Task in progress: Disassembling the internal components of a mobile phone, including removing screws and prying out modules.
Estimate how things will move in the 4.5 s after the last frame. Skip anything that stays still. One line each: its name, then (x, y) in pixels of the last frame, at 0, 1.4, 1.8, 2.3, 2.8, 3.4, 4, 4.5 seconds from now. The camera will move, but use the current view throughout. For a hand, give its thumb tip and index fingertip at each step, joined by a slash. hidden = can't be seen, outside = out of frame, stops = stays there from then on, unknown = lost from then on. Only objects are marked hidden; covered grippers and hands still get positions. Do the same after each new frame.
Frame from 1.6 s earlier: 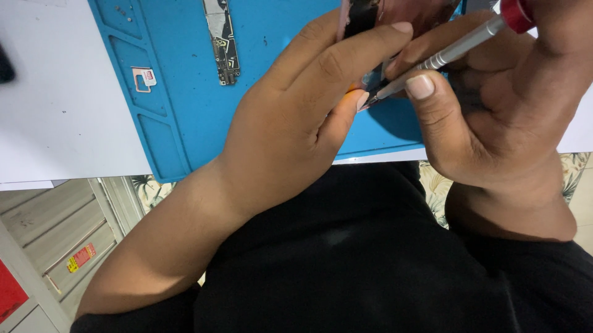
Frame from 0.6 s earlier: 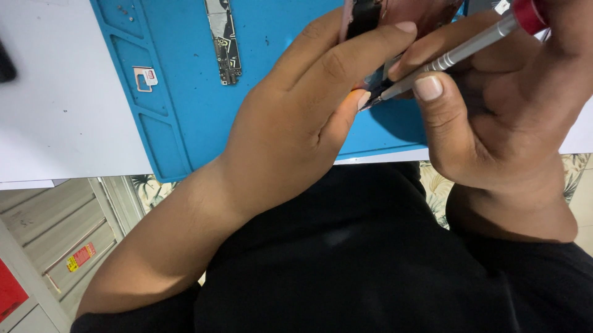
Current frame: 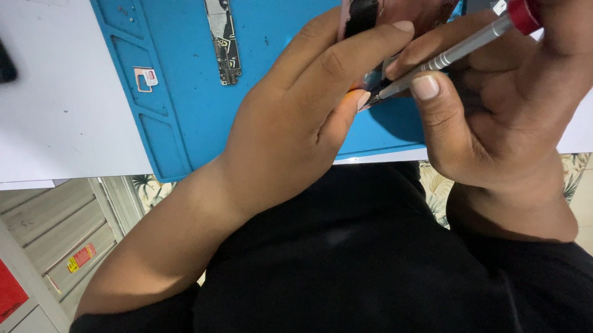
pink phone housing: (397, 15) (399, 17) (399, 16) (397, 16) (385, 20) (372, 34) (372, 38) (373, 40)
silver precision screwdriver with red cap: (452, 55) (444, 60) (449, 58) (471, 52) (485, 40) (508, 33) (533, 29) (521, 31)
left hand: (358, 89)/(392, 36) (360, 91)/(394, 37) (359, 88)/(394, 37) (364, 80)/(400, 38) (355, 66)/(399, 41) (350, 90)/outside (350, 107)/outside (343, 104)/(329, 15)
right hand: (416, 74)/outside (408, 76)/outside (412, 76)/outside (433, 68)/outside (456, 51)/outside (533, 20)/(470, 24) (552, 19)/outside (544, 22)/outside

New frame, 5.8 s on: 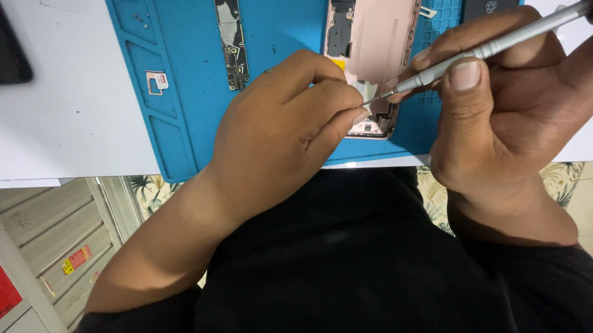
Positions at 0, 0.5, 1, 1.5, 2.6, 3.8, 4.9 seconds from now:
silver precision screwdriver with red cap: (480, 53) (483, 55) (483, 56) (483, 56) (513, 57) (497, 60) (458, 107)
left hand: (357, 103)/(350, 106) (353, 105)/(347, 110) (354, 106)/(350, 109) (357, 106)/(348, 109) (351, 119)/(329, 126) (301, 119)/(325, 124) (350, 120)/(344, 133)
right hand: (472, 52)/outside (471, 53)/outside (468, 53)/outside (471, 55)/(552, 0) (531, 52)/(479, 56) (516, 51)/(476, 51) (445, 110)/(466, 84)

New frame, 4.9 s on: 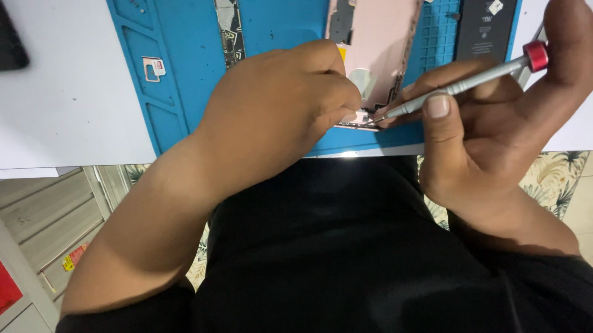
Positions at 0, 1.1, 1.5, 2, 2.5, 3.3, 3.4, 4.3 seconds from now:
silver precision screwdriver with red cap: (459, 87) (439, 98) (441, 101) (443, 103) (451, 88) (459, 81) stops
left hand: (349, 105)/(343, 119) (345, 110)/(340, 123) (348, 109)/(336, 123) (346, 112)/(335, 123) (331, 120)/(346, 119) (345, 114)/(327, 125) (345, 114)/(325, 124) (350, 116)/(324, 122)
right hand: (445, 90)/(467, 63) (416, 100)/(529, 41) (424, 103)/(533, 54) (422, 105)/(539, 50) (428, 92)/(545, 32) (441, 84)/(546, 30) (445, 82)/(548, 29) (449, 80)/(534, 34)

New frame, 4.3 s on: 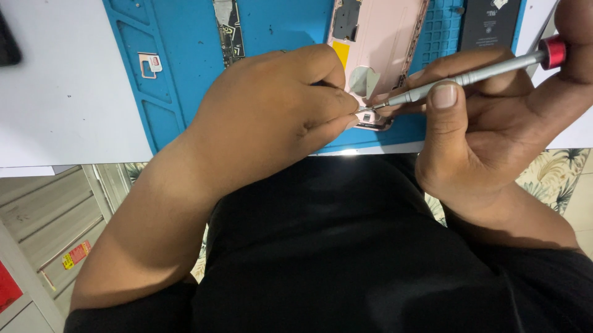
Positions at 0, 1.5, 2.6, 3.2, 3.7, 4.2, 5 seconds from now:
pink phone housing: (371, 41) (371, 41) (370, 41) (373, 41) (376, 36) (386, 46) (369, 8)
silver precision screwdriver with red cap: (461, 80) (462, 82) (467, 80) (491, 79) (513, 72) (531, 69) (517, 51)
left hand: (350, 113)/(323, 119) (351, 113)/(333, 115) (353, 117)/(345, 111) (336, 92)/(347, 69) (295, 62)/(333, 51) (289, 54)/(321, 15) (318, 13)/(315, 12)
right hand: (452, 75)/(542, 27) (458, 73)/(511, 40) (472, 69)/(501, 48) (485, 67)/(496, 50) (503, 62)/(502, 49) (538, 56)/(516, 49) (537, 44)/(513, 36)

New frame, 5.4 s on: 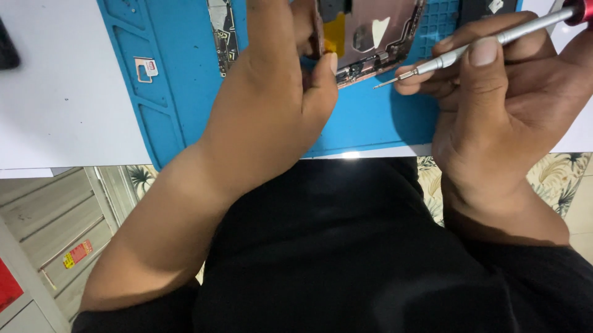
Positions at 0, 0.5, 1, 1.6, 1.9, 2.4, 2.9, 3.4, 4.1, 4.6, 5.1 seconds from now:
silver precision screwdriver with red cap: (486, 44) (480, 39) (475, 40) (482, 43) (491, 46) (495, 49) (499, 51) (496, 54) (505, 60) (505, 61) (510, 61)
left hand: (334, 63)/(297, 1) (320, 59)/(363, 68) (356, 65)/(362, 63) (357, 62)/(365, 63) (361, 82)/(369, 59) (360, 76)/(356, 73) (368, 75)/(363, 70) (343, 73)/(347, 82) (330, 70)/(342, 82) (296, 91)/(282, 143) (340, 69)/(344, 86)
right hand: (490, 38)/outside (481, 28)/(484, 13) (477, 22)/(447, 38) (480, 33)/(455, 34) (498, 34)/(464, 40) (509, 37)/(470, 43) (511, 36)/(469, 45) (516, 42)/(469, 51) (524, 52)/(489, 51) (525, 54)/(484, 56) (523, 54)/(543, 31)

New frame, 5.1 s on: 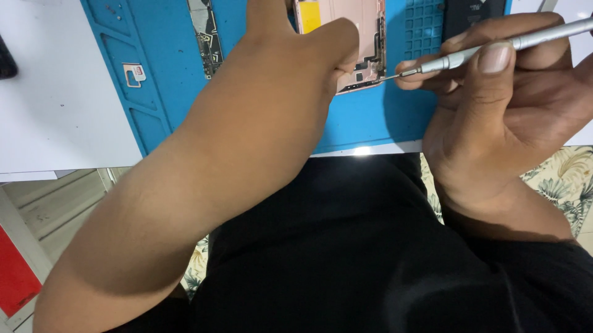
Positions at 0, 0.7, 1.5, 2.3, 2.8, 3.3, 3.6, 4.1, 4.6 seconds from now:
pink phone housing: (345, 15) (343, 15) (347, 14) (351, 16) (353, 17) (356, 18) (348, 21) (286, 9) (266, 10)
silver precision screwdriver with red cap: (488, 51) (485, 50) (486, 51) (485, 51) (483, 54) (486, 54) (487, 52) (433, 28) (393, 6)
left hand: (317, 65)/(323, 83) (319, 70)/(323, 70) (328, 74)/(327, 65) (342, 63)/(336, 80) (354, 61)/(336, 82) (360, 73)/(350, 79) (330, 79)/(339, 54) (253, 51)/(269, 8) (239, 52)/(238, 9)
right hand: (499, 43)/(521, 18) (499, 40)/(503, 27) (497, 47)/(558, 10) (494, 44)/(527, 16) (494, 45)/(528, 21) (495, 49)/(571, 11) (470, 32)/outside (419, 14)/outside (379, 11)/(402, 28)

